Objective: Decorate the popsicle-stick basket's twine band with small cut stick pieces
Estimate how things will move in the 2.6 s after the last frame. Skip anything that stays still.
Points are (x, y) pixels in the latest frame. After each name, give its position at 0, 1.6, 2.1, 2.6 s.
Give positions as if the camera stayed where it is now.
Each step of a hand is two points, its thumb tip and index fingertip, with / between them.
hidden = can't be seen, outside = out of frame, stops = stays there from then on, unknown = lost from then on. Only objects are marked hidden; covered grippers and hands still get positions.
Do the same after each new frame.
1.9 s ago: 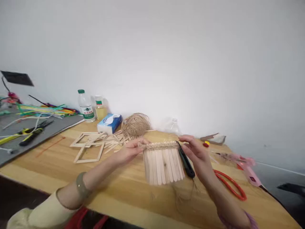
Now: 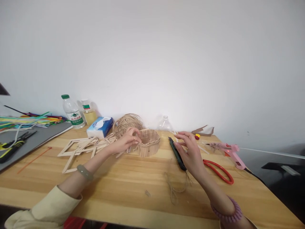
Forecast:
popsicle-stick basket: (148, 142) (152, 134) stops
braided twine band: (149, 144) (152, 134) stops
red and yellow scissors: (213, 169) (201, 164) (205, 162) (211, 159)
left hand: (138, 141)/(142, 145) (121, 147)/(123, 142) (120, 150)/(121, 144) (125, 137)/(126, 139)
right hand: (177, 142)/(174, 137) (212, 180)/(202, 174) unknown

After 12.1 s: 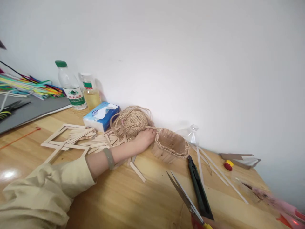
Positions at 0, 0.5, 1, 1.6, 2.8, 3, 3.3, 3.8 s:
red and yellow scissors: hidden hidden (217, 201) (211, 183) (212, 180) (211, 180) (211, 181) (208, 183)
small cut stick piece: hidden hidden (160, 139) (192, 178) (193, 178) (189, 175) (189, 176) (192, 178)

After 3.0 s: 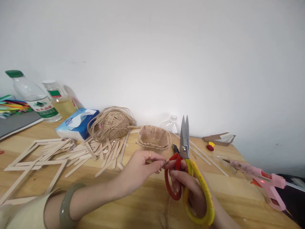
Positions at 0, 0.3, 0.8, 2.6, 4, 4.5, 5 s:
red and yellow scissors: (186, 162) (184, 163) (183, 166) (177, 169) (173, 174) stops
small cut stick piece: (167, 162) (166, 163) (167, 164) (160, 146) (158, 151) stops
left hand: (166, 161)/(172, 166) (167, 163)/(170, 166) (169, 164)/(168, 165) (161, 146)/(159, 154) (154, 145)/(158, 157) (160, 153)/(162, 159) (159, 151)/(161, 159)
right hand: (171, 172)/(169, 173) (169, 171)/(179, 193) (166, 173)/(168, 173) (168, 184)/(162, 180) (168, 191)/(167, 187) (170, 193)/(166, 188) (162, 195)/(159, 177)

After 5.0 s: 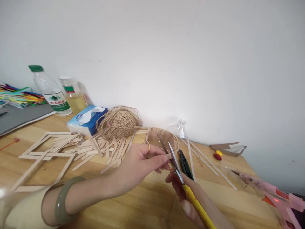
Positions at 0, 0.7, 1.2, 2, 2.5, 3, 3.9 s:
red and yellow scissors: (182, 181) (182, 183) (181, 183) (182, 185) (201, 177) (186, 190) (161, 209)
small cut stick piece: (170, 156) (169, 158) (170, 158) (171, 162) (164, 152) (149, 160) (165, 166)
left hand: (169, 156)/(171, 165) (169, 159)/(171, 167) (170, 159)/(170, 167) (170, 163)/(172, 173) (164, 153)/(167, 161) (148, 159)/(146, 168) (153, 155)/(161, 146)
right hand: (168, 201)/(163, 182) (173, 198)/(177, 196) (175, 192)/(180, 198) (167, 195)/(180, 198) (189, 187)/(190, 195) unknown

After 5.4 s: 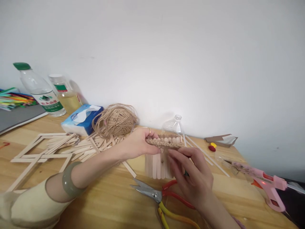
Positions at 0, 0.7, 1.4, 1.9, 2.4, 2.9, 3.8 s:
popsicle-stick basket: (163, 156) (160, 141) (156, 136) stops
braided twine band: (164, 144) (177, 156) (185, 173) (204, 186) stops
red and yellow scissors: (162, 199) (162, 199) (162, 199) (162, 199) (163, 198) (163, 190) (165, 173)
small cut stick piece: (166, 151) hidden hidden hidden (154, 152) (147, 138) (153, 150)
left hand: (161, 150)/(159, 146) (149, 146)/(153, 144) (149, 149)/(149, 150) (152, 164)/(151, 168) (155, 151)/(152, 151) (148, 137)/(147, 134) (154, 151)/(150, 149)
right hand: (174, 156)/(169, 151) (180, 143)/(184, 134) (190, 155)/(192, 145) (186, 196)/(183, 181) (185, 217)/(170, 191) unknown

